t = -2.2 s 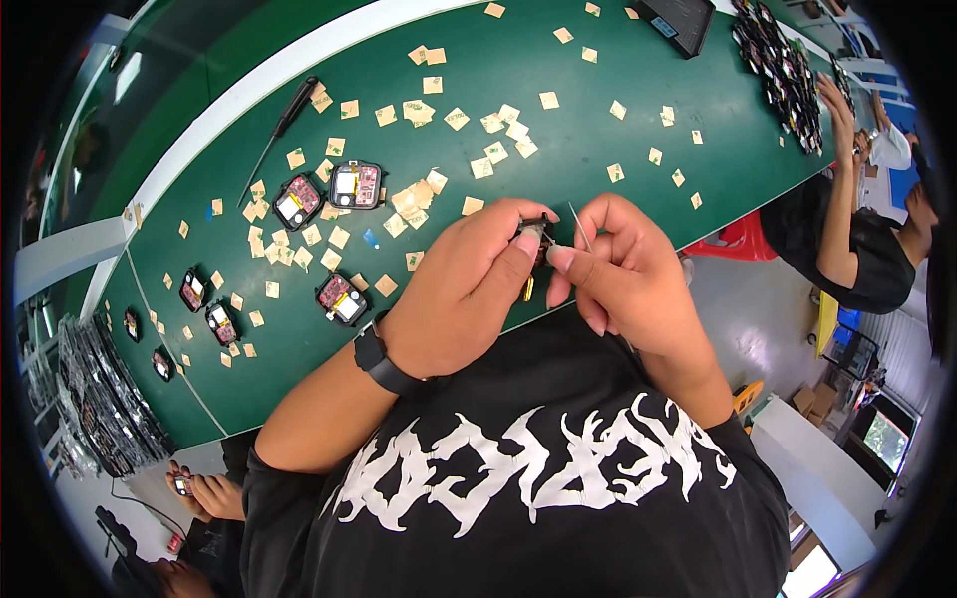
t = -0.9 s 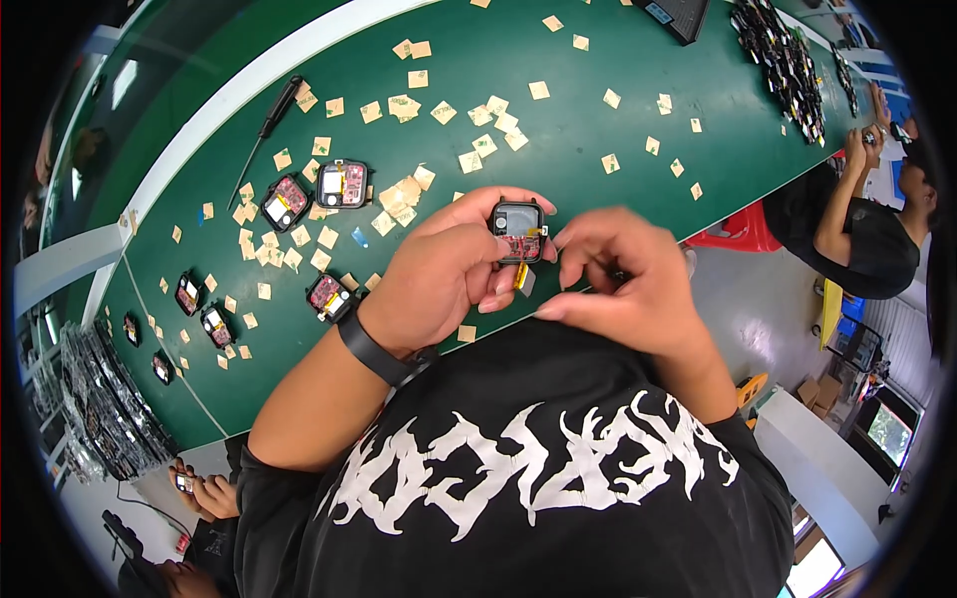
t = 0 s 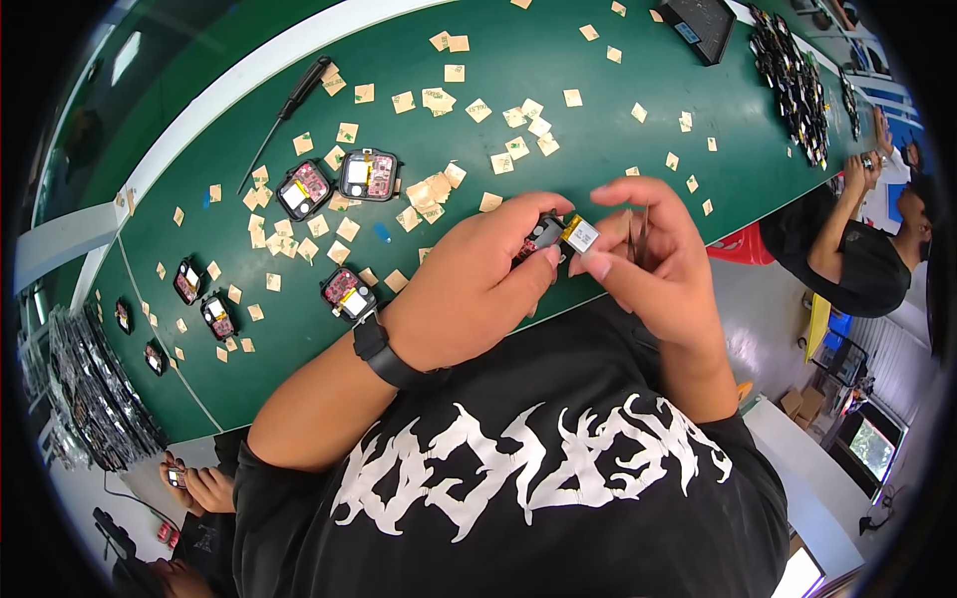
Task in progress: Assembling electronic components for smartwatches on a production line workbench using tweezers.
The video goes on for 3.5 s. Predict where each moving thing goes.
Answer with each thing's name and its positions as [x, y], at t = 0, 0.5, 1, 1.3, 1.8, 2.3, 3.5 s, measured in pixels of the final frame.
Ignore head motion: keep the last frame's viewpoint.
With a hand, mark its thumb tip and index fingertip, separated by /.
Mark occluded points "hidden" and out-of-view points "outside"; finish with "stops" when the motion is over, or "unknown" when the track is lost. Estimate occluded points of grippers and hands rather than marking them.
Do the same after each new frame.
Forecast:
metal tweezers: [637, 239] [640, 259] [618, 261] [623, 238] [609, 230] [632, 218] hidden
black smartwatch case with battery: [544, 236] [548, 236] [552, 242] [551, 238] [551, 254] [543, 240] [470, 323]
left hand: [551, 257]/[564, 215] [535, 253]/[565, 211] [536, 270]/[562, 211] [535, 271]/[559, 210] [542, 275]/[566, 207] [537, 260]/[555, 218] [454, 366]/[456, 257]
right hand: [598, 250]/[593, 217] [579, 267]/[582, 249] [568, 262]/[566, 249] [563, 249]/[562, 240] [555, 249]/[562, 242] [610, 234]/[600, 241] [779, 109]/[784, 100]

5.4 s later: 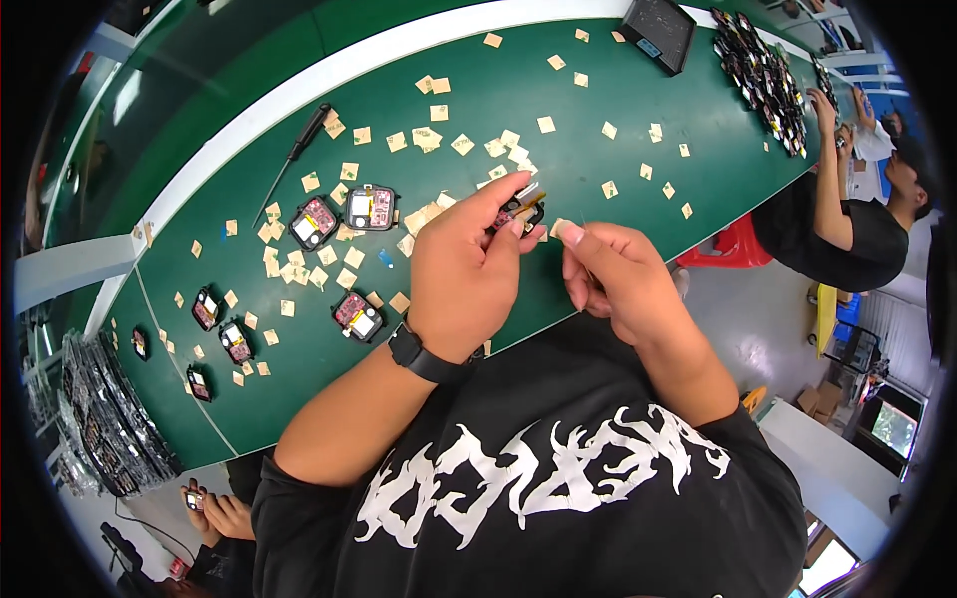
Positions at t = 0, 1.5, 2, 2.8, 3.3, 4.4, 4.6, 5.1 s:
metal tweezers: hidden [608, 208] [605, 216] [597, 192] hidden hidden hidden [665, 250]
black smartwatch case with battery: [517, 214] [530, 212] [526, 214] [532, 221] [523, 221] [568, 292] [561, 288] [525, 252]
tan adhesive backing square: [561, 229] [585, 176] [575, 181] [579, 153] [637, 152] [758, 153] [774, 155] [648, 239]
left hand: [514, 222]/[523, 171] [524, 217]/[536, 180] [521, 222]/[538, 183] [520, 244]/[540, 189] [528, 230]/[532, 190] [529, 334]/[559, 239] [538, 320]/[561, 228] [537, 285]/[523, 202]
right hand: [572, 233]/[566, 271] [565, 213]/[564, 202] [556, 214]/[554, 207] [538, 214]/[564, 208] [642, 176]/[632, 183] [765, 134]/[772, 124] [757, 163]/[761, 170] [633, 258]/[646, 269]

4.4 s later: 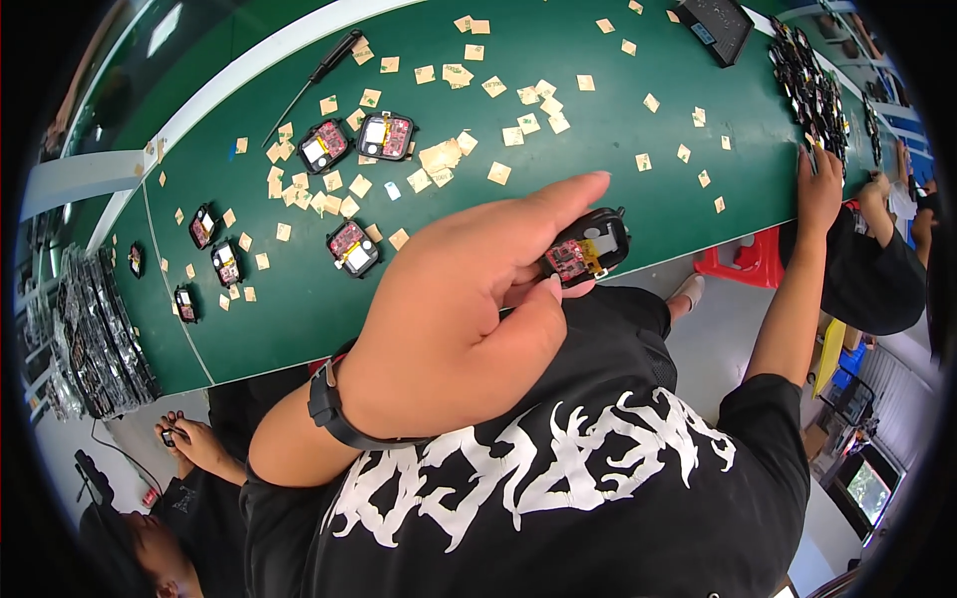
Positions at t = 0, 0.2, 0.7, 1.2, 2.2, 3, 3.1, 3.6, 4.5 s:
metal tweezers: hidden hidden [695, 232] [587, 237] [627, 227] [598, 272] [595, 274] [588, 273] [590, 287]
black smartwatch case with battery: [586, 248] [579, 242] [541, 199] [522, 164] [591, 206] [592, 231] [588, 235] [582, 246] [586, 258]
tan adhesive backing square: [800, 163] [815, 169] [679, 216] [580, 207] hidden hidden hidden hidden hidden
left hand: [535, 288]/[584, 189] [547, 273]/[588, 179] [552, 234]/[551, 147] [570, 209]/[525, 106] [565, 231]/[594, 158] [559, 217]/[595, 187] [555, 222]/[591, 192] [546, 220]/[583, 190] [555, 238]/[590, 204]
right hand: [807, 153]/[816, 145] [798, 173]/[800, 182] [661, 232]/[671, 250] [590, 242]/[566, 259] [666, 238]/[670, 212] [636, 287]/[637, 241] [634, 292]/[634, 247] [624, 290]/[626, 254] [614, 301]/[622, 255]

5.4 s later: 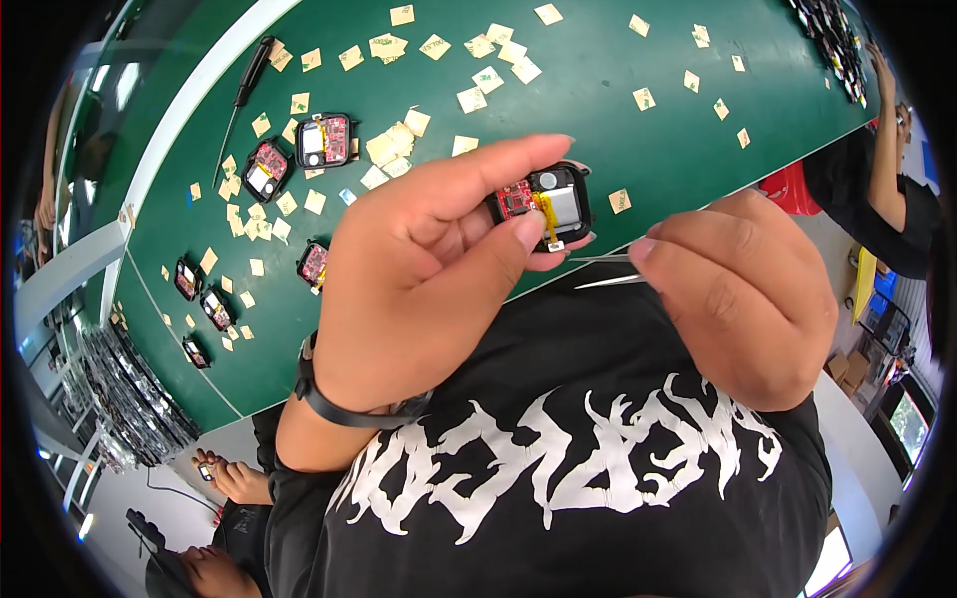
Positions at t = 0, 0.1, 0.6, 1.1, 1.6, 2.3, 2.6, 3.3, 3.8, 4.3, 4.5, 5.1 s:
metal tweezers: [616, 269] [606, 273] [597, 278] [571, 280] hidden hidden hidden hidden [821, 64] [813, 67] [767, 127] [541, 212]
black smartwatch case with battery: [541, 206] [551, 215] [587, 246] [568, 250] [200, 334] [196, 337] stops
black smartwatch case with battery: hidden hidden hidden hidden hidden hidden hidden [676, 170] [528, 185] [388, 173] [390, 170] [419, 186]
black smartwatch case with battery: hidden hidden hidden hidden hidden hidden hidden hidden hidden hidden [781, 81] [616, 113]
left hand: [524, 228]/[554, 148] [517, 241]/[558, 152] [512, 268]/[594, 197] [502, 264]/[585, 203] [205, 346]/[192, 328] [215, 322]/[151, 218] unknown
right hand: [668, 270]/[663, 238] [660, 275]/[654, 243] [662, 294]/[656, 254] [653, 298]/[633, 255] [798, 80]/[814, 75] [815, 60]/[824, 53] [819, 64]/[822, 46] [731, 181]/[731, 176] [818, 72]/[829, 57] [823, 80]/[826, 76] [784, 116]/[788, 100] [556, 254]/[554, 233]

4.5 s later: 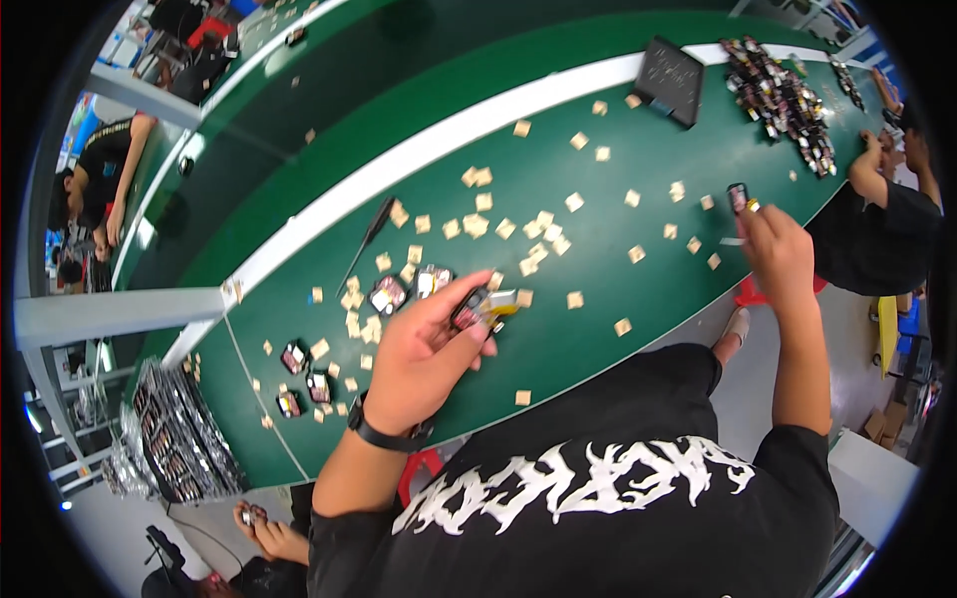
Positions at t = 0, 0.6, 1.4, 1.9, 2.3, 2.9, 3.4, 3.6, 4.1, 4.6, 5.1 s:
metal tweezers: [733, 241] [565, 337] [536, 364] [529, 321] [562, 318] [537, 307] [537, 304] [540, 283] hidden hidden hidden
black smartwatch case with battery: [476, 311] [492, 322] [486, 319] [483, 320] [472, 319] [479, 319] [483, 320] [491, 332] [466, 331] [291, 335] [360, 374]
black smartwatch case with battery: [739, 199] [610, 269] [610, 269] [610, 269] [610, 269] [610, 269] [610, 269] [610, 269] [613, 271] [618, 261] [627, 258]
left hand: [480, 329]/[486, 278] [493, 337]/[498, 293] [479, 337]/[484, 292] [474, 335]/[482, 295] [475, 331]/[481, 287] [479, 333]/[482, 285] [481, 340]/[485, 287] [482, 351]/[494, 298] [468, 340]/[474, 293] [288, 338]/[282, 312] [355, 391]/[353, 316]
right hand: [746, 226]/[746, 213] [574, 361]/[573, 349] [518, 353]/[533, 352] [512, 342]/[531, 340] [512, 325]/[521, 295] [501, 329]/[502, 321] [496, 325]/[502, 319] [500, 323]/[533, 312] [615, 302]/[623, 269] [633, 286]/[636, 243] [634, 279]/[643, 243]

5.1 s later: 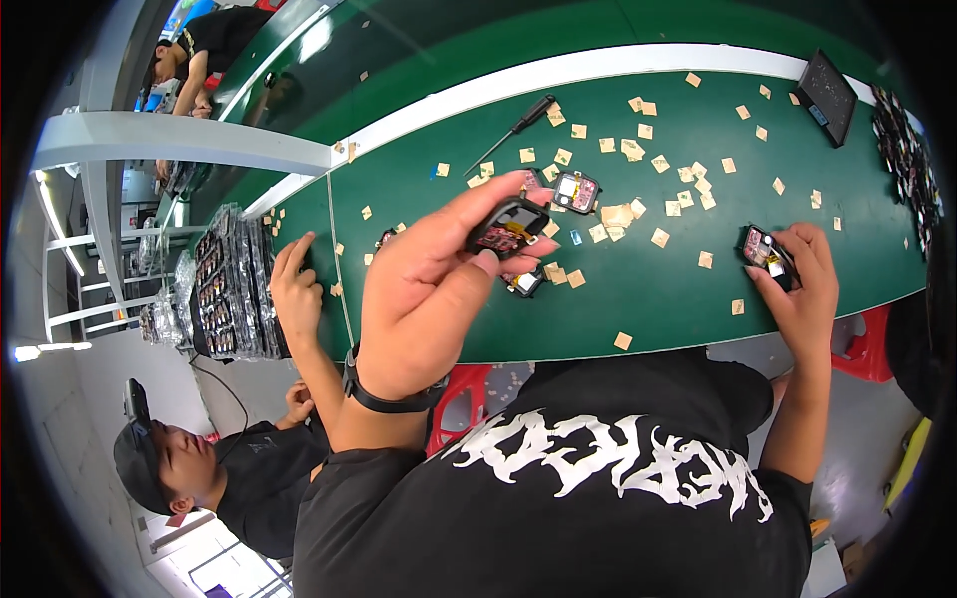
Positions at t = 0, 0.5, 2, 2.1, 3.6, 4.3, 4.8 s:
metal tweezers: hidden hidden [701, 262] [703, 262] [696, 278] [722, 262] hidden
black smartwatch case with battery: [510, 229] [434, 163] [451, 157] [451, 157] [451, 157] hidden hidden
black smartwatch case with battery: [760, 248] [720, 245] [660, 245] [662, 245] [658, 249] [661, 247] [670, 258]
left hand: [483, 256]/[514, 174] [421, 161]/[415, 152] [656, 257]/[669, 228] [656, 257]/[668, 228] [656, 255]/[665, 233] [662, 261]/[669, 239] [673, 271]/[677, 250]
right hand: [760, 271]/[781, 238] [721, 272]/[746, 233] [686, 276]/[690, 281] [685, 275]/[690, 280] [676, 288]/[681, 298] [694, 271]/[696, 263] [693, 275]/[704, 266]

